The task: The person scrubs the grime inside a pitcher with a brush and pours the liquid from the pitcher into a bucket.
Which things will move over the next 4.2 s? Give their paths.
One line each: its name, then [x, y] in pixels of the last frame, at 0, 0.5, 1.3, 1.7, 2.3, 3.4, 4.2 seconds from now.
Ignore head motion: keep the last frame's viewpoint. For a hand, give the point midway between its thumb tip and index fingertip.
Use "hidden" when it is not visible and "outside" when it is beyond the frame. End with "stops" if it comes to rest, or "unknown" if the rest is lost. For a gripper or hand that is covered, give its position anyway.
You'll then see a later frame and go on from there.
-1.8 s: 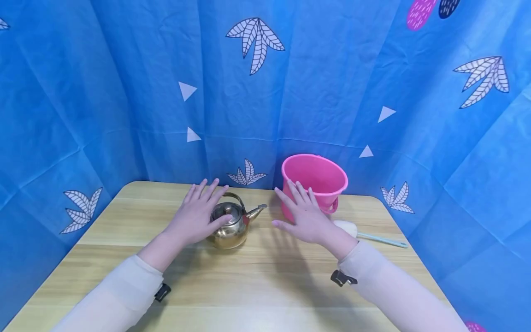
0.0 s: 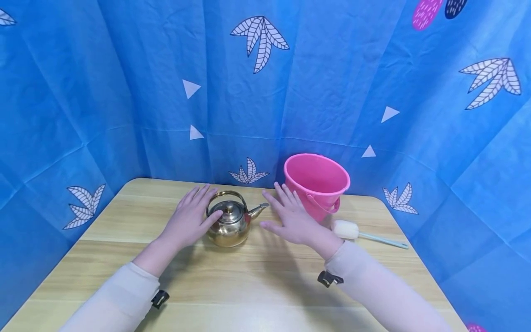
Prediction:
left hand: [214, 200] [211, 200] [209, 201] [208, 202] [204, 203] [203, 203] unknown

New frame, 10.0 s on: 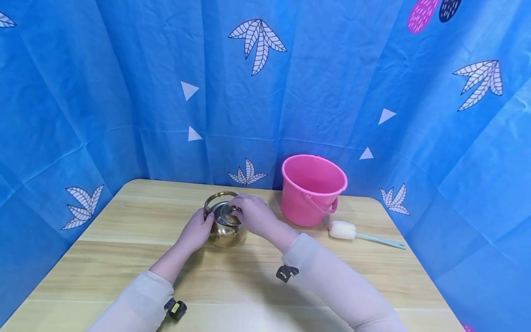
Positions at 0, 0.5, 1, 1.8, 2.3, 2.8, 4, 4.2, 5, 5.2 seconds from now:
round metal teapot lid: [231, 215] [236, 216] [242, 219] [255, 222] [263, 224] [273, 228] [289, 240] [291, 241] [300, 248] [302, 251]
right hand: [227, 210] [231, 212] [238, 214] [249, 218] [257, 221] [268, 226] [284, 238] [286, 242] [297, 248] [298, 250]

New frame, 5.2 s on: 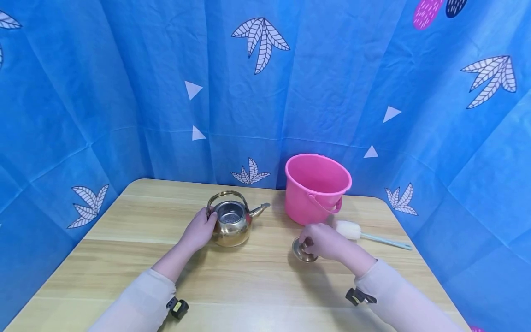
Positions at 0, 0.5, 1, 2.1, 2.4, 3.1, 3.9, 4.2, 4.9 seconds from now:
round metal teapot lid: [305, 250] [308, 255] [309, 262] [309, 266] stops
right hand: [301, 249] [304, 254] [306, 262] [308, 267] [308, 267] [308, 265] [303, 255] [300, 251] [292, 245]

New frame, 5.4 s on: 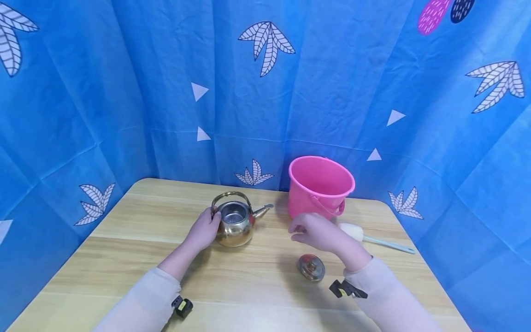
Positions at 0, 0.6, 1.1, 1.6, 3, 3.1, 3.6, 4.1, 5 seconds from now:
right hand: [288, 239] [280, 232] [273, 228] [267, 223] [253, 214] [252, 215] [244, 214] [238, 215] [229, 224]

